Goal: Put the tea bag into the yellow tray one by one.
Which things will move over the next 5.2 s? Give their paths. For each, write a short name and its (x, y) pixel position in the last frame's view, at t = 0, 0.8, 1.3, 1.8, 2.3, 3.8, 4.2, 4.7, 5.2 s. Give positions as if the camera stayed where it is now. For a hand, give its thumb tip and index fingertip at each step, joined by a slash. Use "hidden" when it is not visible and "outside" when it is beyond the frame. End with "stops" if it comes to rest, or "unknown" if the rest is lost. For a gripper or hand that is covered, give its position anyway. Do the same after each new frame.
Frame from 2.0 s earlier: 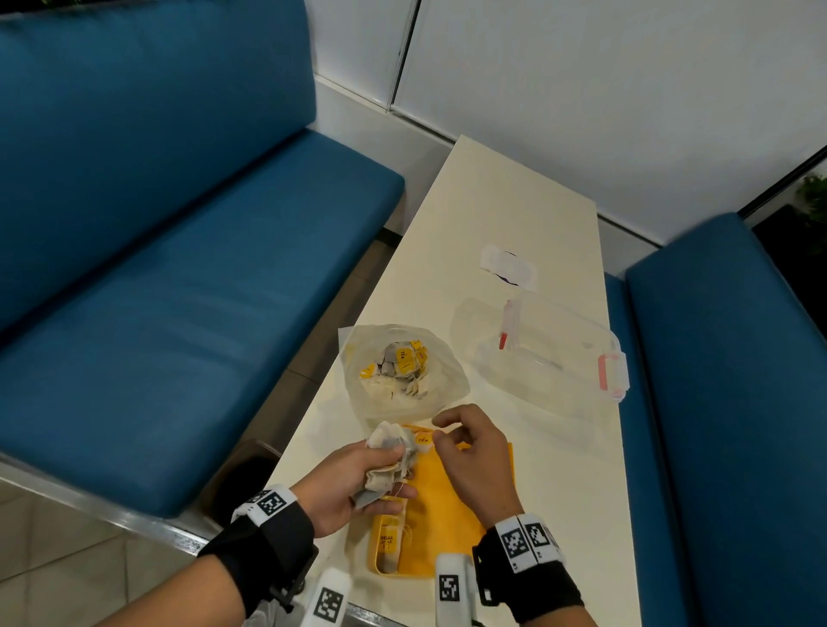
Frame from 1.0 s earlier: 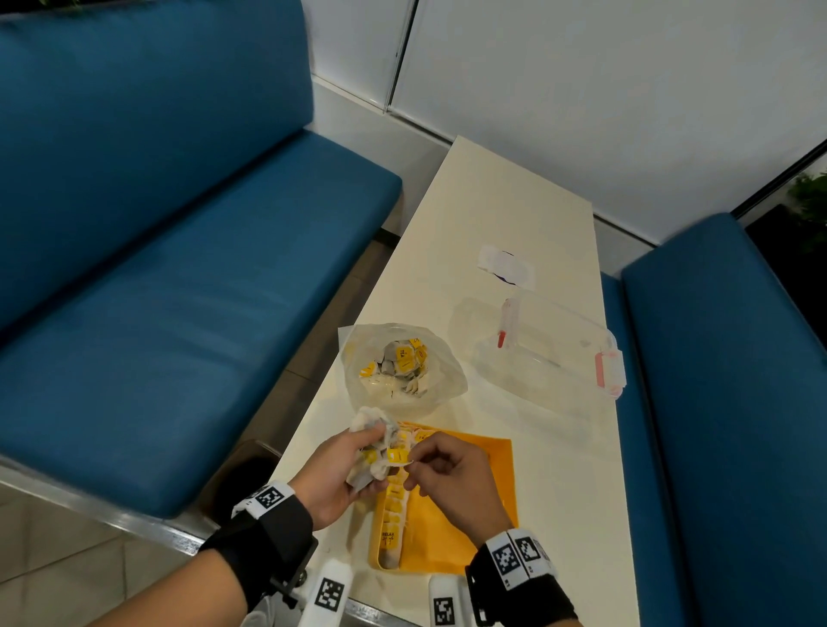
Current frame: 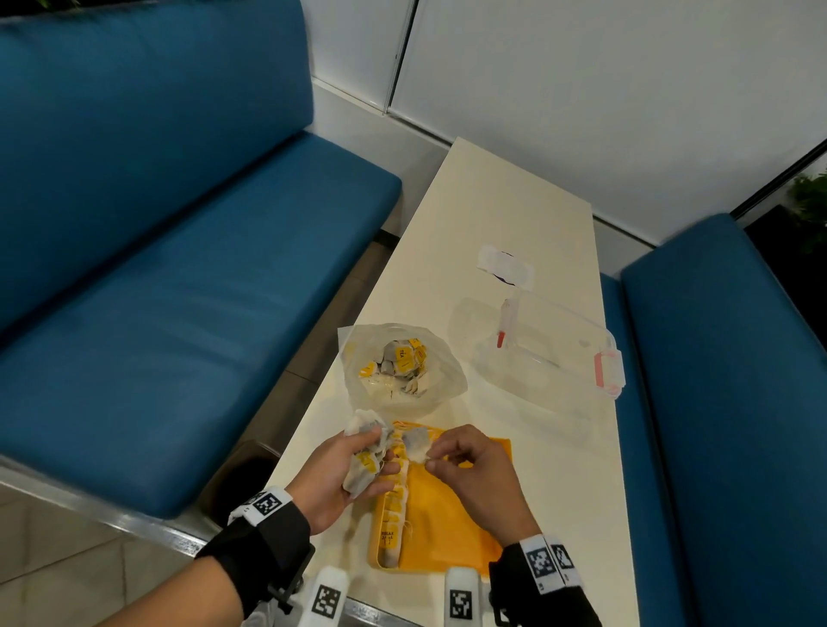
tea bag with yellow tag: (416, 445) (428, 471) (423, 446) (419, 442) hidden hidden hidden hidden hidden
tea bag with yellow tag: hidden hidden hidden hidden hidden (393, 450) (412, 435) (424, 455) (422, 463)
left hand: (379, 426)/(391, 434) (385, 440)/(394, 445) (390, 439)/(398, 444) (392, 440)/(399, 447) (385, 421)/(398, 422) (372, 410)/(389, 414) (375, 419)/(392, 423) (371, 423)/(389, 430) (378, 428)/(393, 434)
right hand: (427, 465)/(432, 458) (438, 471)/(433, 467) (430, 452)/(430, 446) (419, 445)/(432, 441) (400, 456)/(404, 463) (411, 454)/(416, 454) (422, 441)/(426, 439) (434, 464)/(440, 461) (434, 464)/(425, 453)

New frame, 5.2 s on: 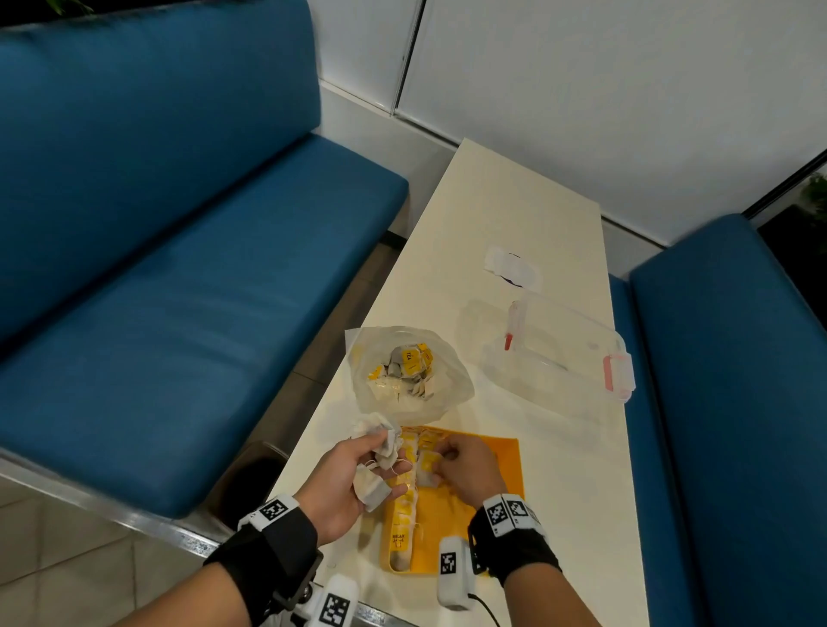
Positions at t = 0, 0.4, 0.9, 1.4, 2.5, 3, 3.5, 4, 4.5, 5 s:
yellow tray: (452, 503) (452, 503) (452, 503) (452, 503) (452, 503) (452, 503) (452, 503) (452, 503) (439, 519) (419, 527)
bunch of tea bags: (376, 459) (382, 463) (380, 460) (388, 432) (377, 437) (383, 438) (387, 440) (389, 440) (379, 446) (384, 459)
tea bag with yellow tag: hidden hidden hidden hidden (433, 482) (424, 472) (426, 467) (424, 467) (395, 484) (395, 484)
left hand: (385, 431)/(400, 438) (390, 437)/(404, 443) (390, 436)/(403, 441) (397, 427)/(415, 434) (382, 427)/(394, 429) (389, 434)/(399, 432) (393, 435)/(402, 432) (396, 436)/(402, 430) (386, 443)/(395, 441) (397, 463)/(406, 460)
right hand: (441, 467)/(432, 457) (441, 462)/(435, 449) (444, 450)/(448, 444) (368, 484)/(370, 465) (444, 489)/(442, 477) (428, 479)/(429, 469) (434, 469)/(428, 458) (439, 457)/(443, 458) (448, 441)/(452, 440) (414, 439)/(416, 418)

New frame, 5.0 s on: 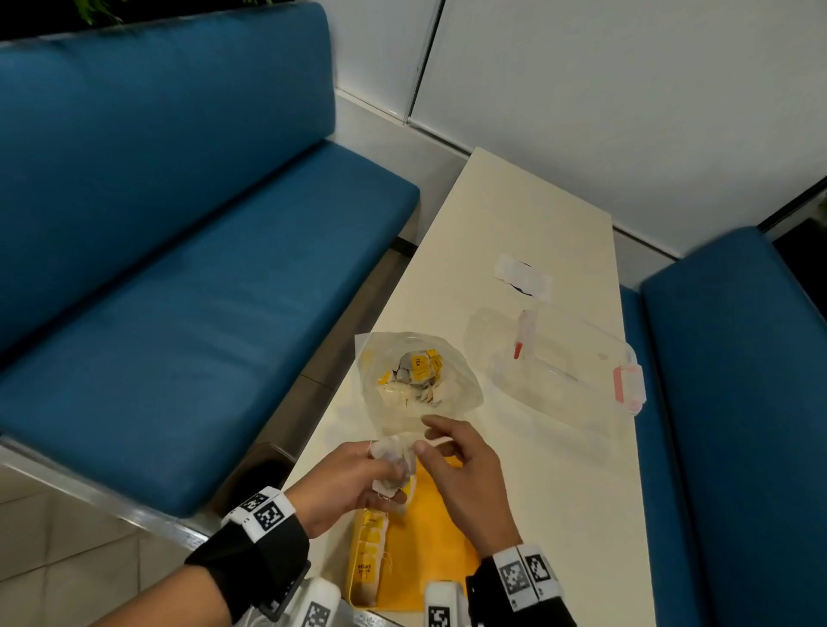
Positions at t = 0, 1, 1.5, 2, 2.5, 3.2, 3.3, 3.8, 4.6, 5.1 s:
bunch of tea bags: (392, 464) (377, 471) (374, 454) (392, 468) (387, 455) (369, 461) (369, 462) (368, 464) (380, 471) hidden
tea bag with yellow tag: hidden (427, 453) (423, 470) (422, 461) (422, 455) (401, 513) (401, 510) (397, 500) stops
left hand: (404, 468)/(413, 466) (390, 442)/(395, 447) (408, 450)/(407, 455) (430, 476)/(436, 465) (420, 452)/(423, 455) (396, 459)/(401, 460) (395, 461)/(401, 462) (395, 465)/(399, 465) (385, 422)/(410, 457) (393, 448)/(403, 442)
right hand: (421, 444)/(424, 424) (436, 450)/(444, 452) (444, 465)/(446, 442) (429, 463)/(418, 448) (427, 457)/(429, 457) (410, 511)/(413, 506) (408, 509)/(413, 503) (404, 501)/(409, 488) (393, 468)/(394, 456) (425, 452)/(425, 454)

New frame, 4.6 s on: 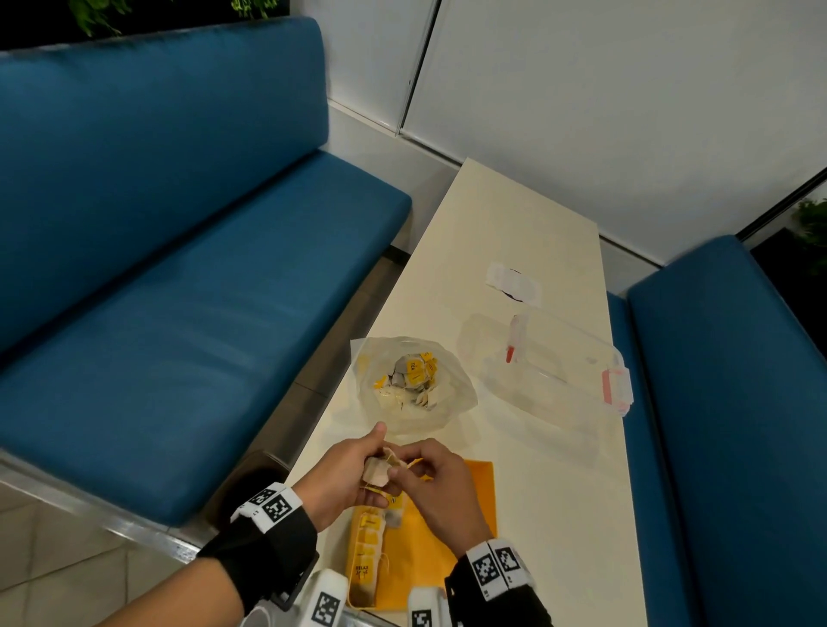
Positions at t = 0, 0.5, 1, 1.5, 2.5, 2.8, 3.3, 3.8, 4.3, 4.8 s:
tea bag with yellow tag: hidden (413, 457) (413, 456) (408, 523) (394, 519) (394, 517) (395, 515) (395, 515) hidden hidden
tea bag with yellow tag: hidden hidden hidden hidden (345, 468) (344, 469) (379, 448) (411, 450) (399, 531) (394, 528)
left hand: (383, 424)/(408, 458) (391, 449)/(400, 444) (407, 462)/(403, 461) (383, 470)/(366, 451) (375, 468)/(363, 456) (342, 415)/(364, 444) (382, 446)/(389, 449) (375, 445)/(372, 438) (376, 492)/(368, 454) (375, 493)/(369, 453)
right hand: (392, 469)/(392, 457) (423, 454)/(423, 455) (417, 461)/(414, 462) (412, 527)/(417, 525) (402, 514)/(408, 507) (362, 490)/(362, 465) (392, 443)/(393, 444) (415, 451)/(419, 457) (401, 531)/(407, 526) (399, 529)/(410, 515)

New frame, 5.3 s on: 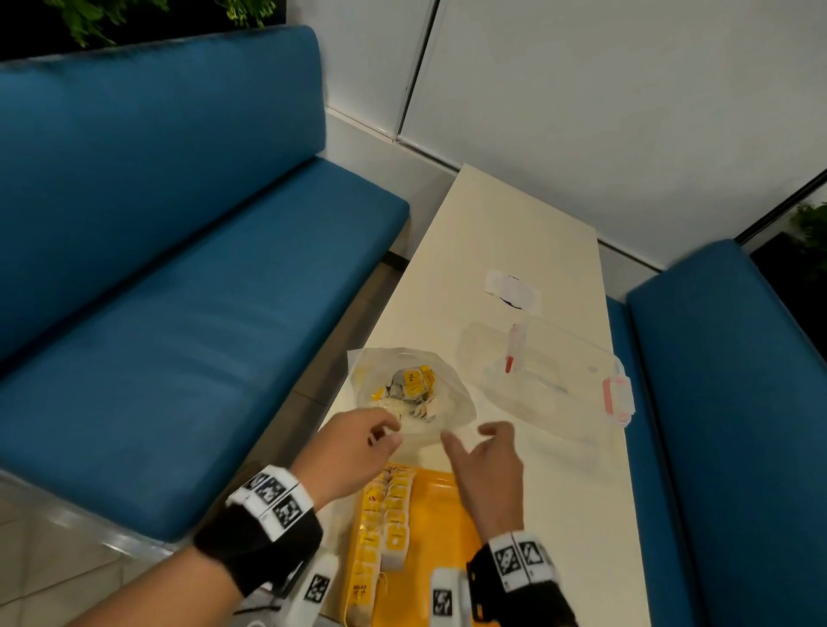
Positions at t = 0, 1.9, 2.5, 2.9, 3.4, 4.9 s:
clear plastic bag of tea bags: (411, 393) (396, 381) (411, 380) (433, 373) (403, 388) (403, 388)
bunch of tea bags: hidden hidden (422, 388) (441, 357) (400, 433) (370, 494)
left hand: (400, 432)/(404, 424) (374, 394)/(381, 361) (408, 376)/(400, 374) (460, 357)/(461, 353) (414, 409)/(424, 411) (386, 457)/(404, 477)
right hand: (445, 432)/(477, 431) (432, 406)/(428, 408) (469, 393)/(464, 397) (491, 384)/(488, 389) (450, 436)/(450, 405) (426, 470)/(429, 467)

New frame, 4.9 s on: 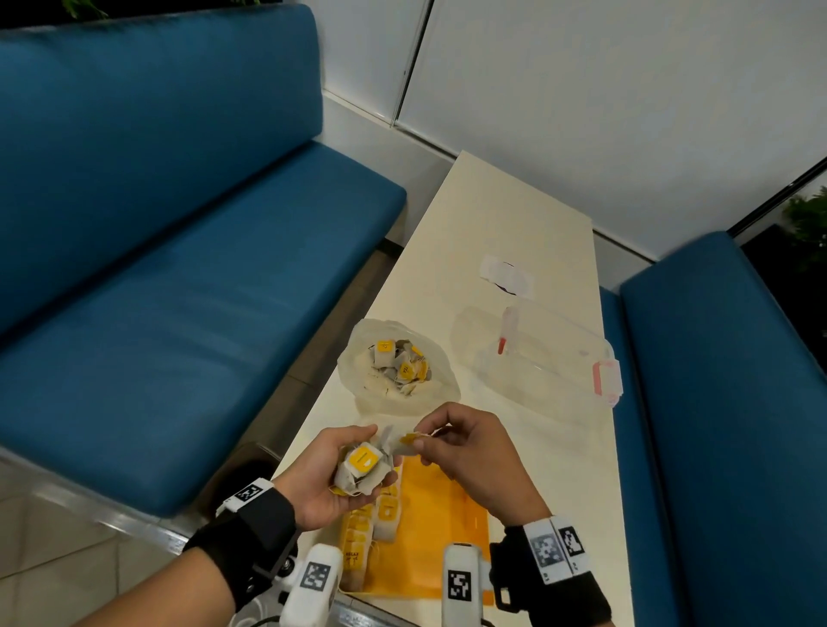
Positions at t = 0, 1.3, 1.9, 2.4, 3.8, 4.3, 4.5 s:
tea bag with yellow tag: (403, 442) (389, 548) (383, 538) (381, 538) (383, 531) stops
tea bag with yellow tag: hidden hidden hidden hidden (371, 458) (395, 434) (429, 442)
left hand: (379, 430)/(396, 450) (367, 430)/(385, 445) (367, 434)/(384, 448) (368, 434)/(384, 448) (364, 416)/(394, 434) (362, 410)/(391, 428) (360, 409)/(388, 429)
right hand: (418, 440)/(421, 437) (398, 547)/(396, 537) (393, 526)/(392, 513) (401, 521)/(399, 516) (380, 453)/(379, 451) (414, 435)/(415, 431) (439, 444)/(440, 444)

